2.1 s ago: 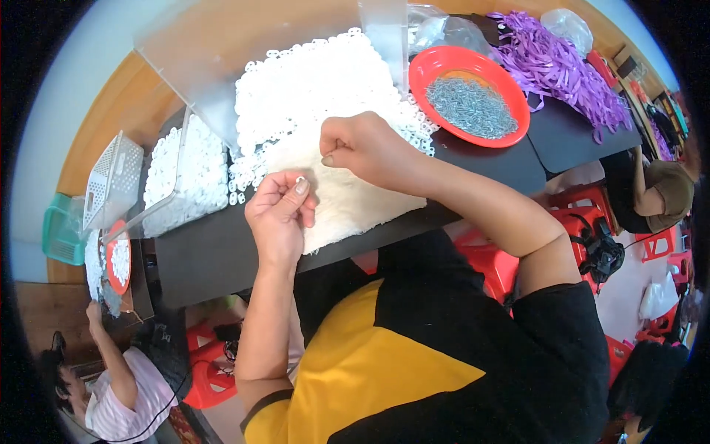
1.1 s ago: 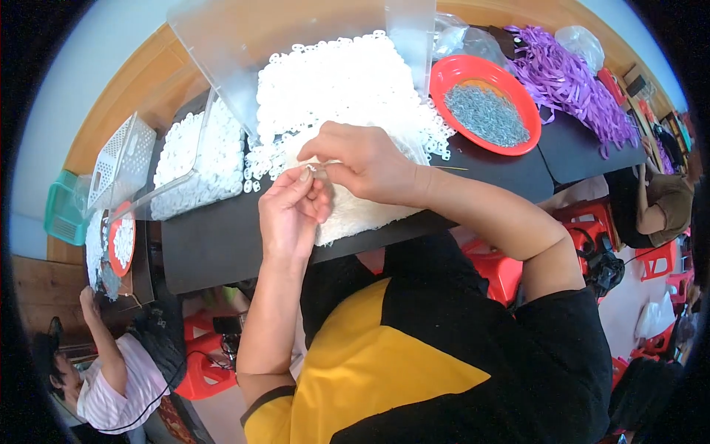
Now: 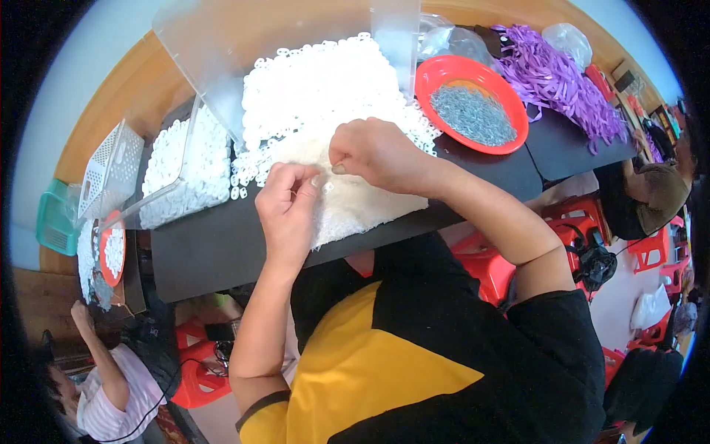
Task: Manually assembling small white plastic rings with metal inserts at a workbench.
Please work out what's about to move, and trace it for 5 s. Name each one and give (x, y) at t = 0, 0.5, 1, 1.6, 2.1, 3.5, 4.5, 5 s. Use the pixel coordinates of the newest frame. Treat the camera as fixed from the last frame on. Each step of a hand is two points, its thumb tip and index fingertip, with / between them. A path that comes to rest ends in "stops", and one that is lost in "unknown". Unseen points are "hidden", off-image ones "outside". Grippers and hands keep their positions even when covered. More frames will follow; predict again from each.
small white plastic ring: (330, 185) hidden hidden hidden hidden hidden (299, 163) (301, 165)
left hand: (317, 180)/(315, 178) (328, 182)/(324, 182) (321, 172)/(324, 176) (323, 172)/(324, 172) (322, 171)/(324, 172) (323, 182)/(321, 179) (295, 165)/(297, 160) (296, 168)/(298, 162)
right hand: (342, 166)/(344, 160) (346, 177)/(341, 174) (343, 170)/(336, 165) (341, 167)/(338, 160) (343, 171)/(338, 161) (317, 149)/(314, 145) (318, 158)/(313, 160) (317, 159)/(314, 162)

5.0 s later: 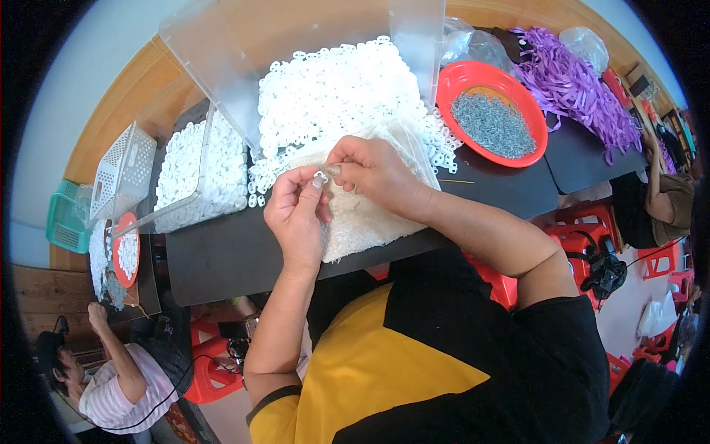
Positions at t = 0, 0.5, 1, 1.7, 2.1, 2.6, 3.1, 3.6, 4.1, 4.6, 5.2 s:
small white plastic ring: (321, 176) (322, 178) (321, 179) (324, 181) (323, 179) (325, 176) (325, 178) (318, 172) (320, 172) (301, 169) (301, 171)
small white plastic ring: hidden hidden hidden hidden hidden hidden hidden hidden hidden (322, 141) (330, 167)
left hand: (315, 179)/(317, 172) (317, 178)/(319, 174) (317, 181)/(319, 179) (319, 183)/(319, 179) (320, 181)/(319, 179) (321, 177)/(322, 182) (323, 178)/(324, 184) (316, 173)/(318, 175) (320, 172)/(321, 175) (300, 172)/(303, 173) (295, 171)/(301, 173)
right hand: (336, 170)/(333, 172) (337, 171)/(335, 172) (339, 176)/(333, 173) (335, 175)/(334, 172) (338, 173)/(335, 171) (341, 173)/(336, 172) (339, 175)/(336, 177) (299, 115)/(294, 113) (292, 117)/(283, 115) (324, 146)/(319, 143) (340, 163)/(343, 160)

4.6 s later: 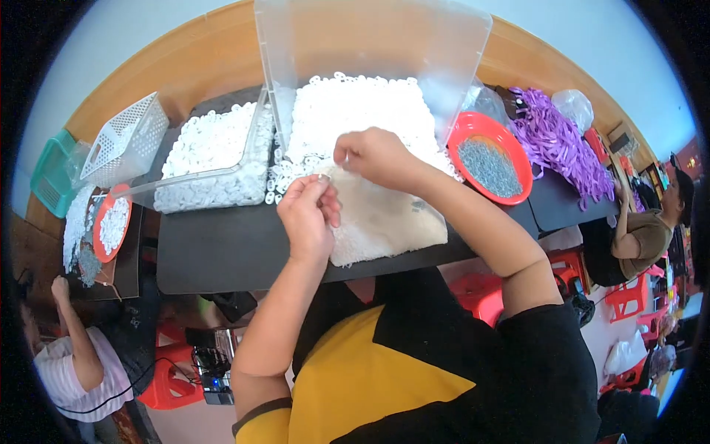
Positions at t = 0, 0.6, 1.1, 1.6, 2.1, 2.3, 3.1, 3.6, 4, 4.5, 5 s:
small white plastic ring: (325, 178) (326, 179) (321, 178) (323, 178) (338, 180) (337, 181) (346, 181) (353, 192) (354, 199) (350, 195) hidden
small white plastic ring: (346, 158) (348, 183) (350, 179) (352, 175) (354, 171) (351, 175) (351, 176) (354, 189) (355, 197) (350, 193) hidden
left hand: (324, 179)/(326, 182) (321, 177)/(325, 181) (318, 178)/(321, 179) (319, 178)/(323, 179) (335, 180)/(337, 184) (335, 180)/(338, 185) (345, 184)/(344, 179) (361, 198)/(352, 179) (363, 203)/(351, 189) (361, 200)/(346, 192) (230, 125)/(224, 111)
right hand: (347, 162)/(343, 159) (359, 181)/(361, 179) (361, 194)/(358, 189) (349, 201)/(347, 194) (356, 170)/(354, 172) (354, 173)/(351, 175) (359, 176)/(355, 180) (361, 184)/(362, 194) (361, 193)/(369, 204) (355, 190)/(362, 202) (367, 157)/(369, 168)

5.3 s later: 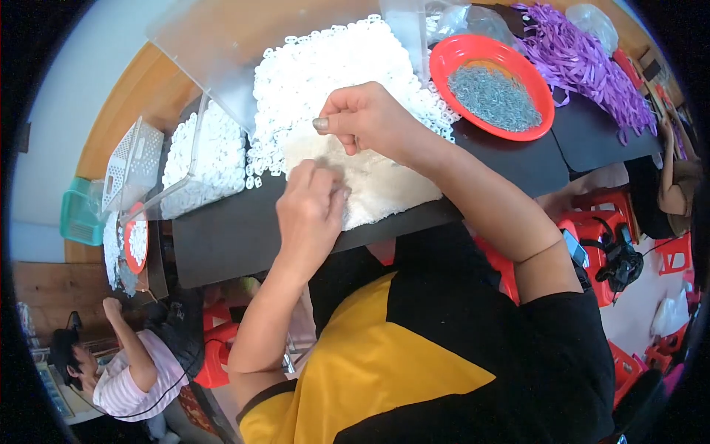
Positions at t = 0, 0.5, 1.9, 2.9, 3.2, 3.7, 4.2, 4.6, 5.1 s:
small white plastic ring: hidden hidden (274, 199) (304, 155) (309, 156) (309, 158) (307, 156) (313, 157) (316, 154)
left hand: (338, 188)/(336, 183) (309, 177)/(313, 178) (270, 201)/(265, 198) (303, 157)/(305, 151) (307, 160)/(306, 153) (306, 160)/(306, 157) (306, 161)/(308, 163) (313, 159)/(316, 163) (311, 155)/(315, 158)
right hand: (316, 125)/(325, 132) (328, 178)/(308, 172) (324, 167)/(323, 163) (326, 149)/(318, 153) (323, 153)/(321, 155) (325, 157)/(321, 160) (321, 153)/(318, 156) (324, 155)/(322, 158) (339, 72)/(343, 69)

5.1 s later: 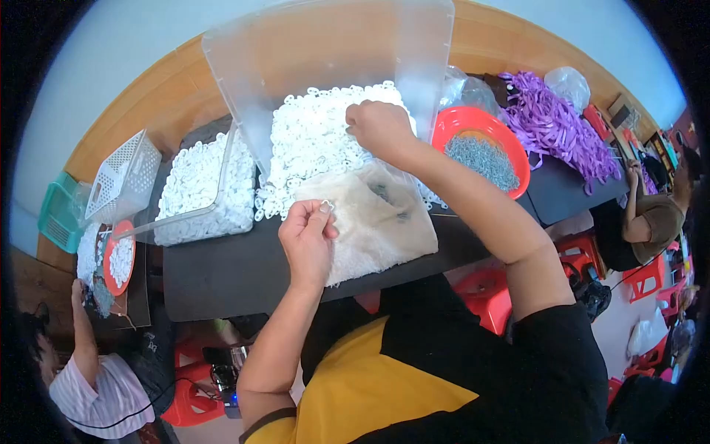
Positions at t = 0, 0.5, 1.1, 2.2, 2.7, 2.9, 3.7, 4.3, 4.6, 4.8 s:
small white plastic ring: (328, 205) (325, 204) (310, 202) (309, 203) (305, 203) (306, 204) (315, 202) (321, 205) stops
left hand: (324, 206)/(327, 209) (322, 206)/(326, 208) (306, 203)/(310, 205) (304, 205)/(307, 204) (298, 204)/(303, 204) (299, 204)/(304, 205) (310, 203)/(315, 206) (317, 205)/(322, 208) stops
right hand: (354, 130)/(357, 128) (353, 133)/(359, 124) (340, 196)/(342, 188) (333, 199)/(331, 194) (334, 200)/(334, 194) (352, 197)/(351, 194) (342, 194)/(339, 188) (335, 195)/(329, 192) (329, 203)/(325, 202) (332, 200)/(327, 201)

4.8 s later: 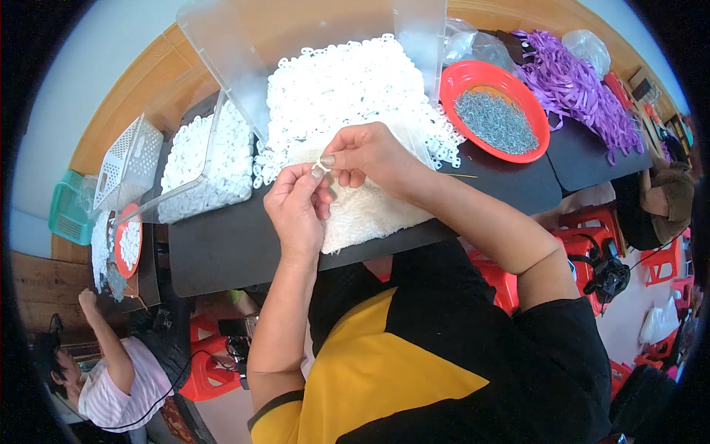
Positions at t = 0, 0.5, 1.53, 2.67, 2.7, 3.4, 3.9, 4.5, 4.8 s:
cream cloth: (367, 198) (367, 198) (367, 198) (367, 198) (367, 198) (383, 189) stops
small white plastic ring: (318, 168) (320, 169) (329, 181) hidden hidden hidden hidden hidden hidden
small white plastic ring: (323, 163) (323, 165) (329, 178) hidden hidden hidden hidden hidden hidden
left hand: (313, 168)/(320, 172) (315, 170)/(321, 171) (338, 183)/(322, 172) (267, 138)/(263, 124) (310, 152)/(308, 140) (381, 164)/(372, 151) (381, 164)/(368, 147) (360, 160)/(357, 142) (342, 152)/(348, 138)
right hand: (330, 161)/(326, 163) (335, 163)/(328, 169) (331, 171)/(345, 186) (373, 85)/(371, 101) (377, 79)/(373, 95) (397, 128)/(399, 126) (387, 126)/(390, 121) (384, 111)/(393, 110) (385, 120)/(389, 120)

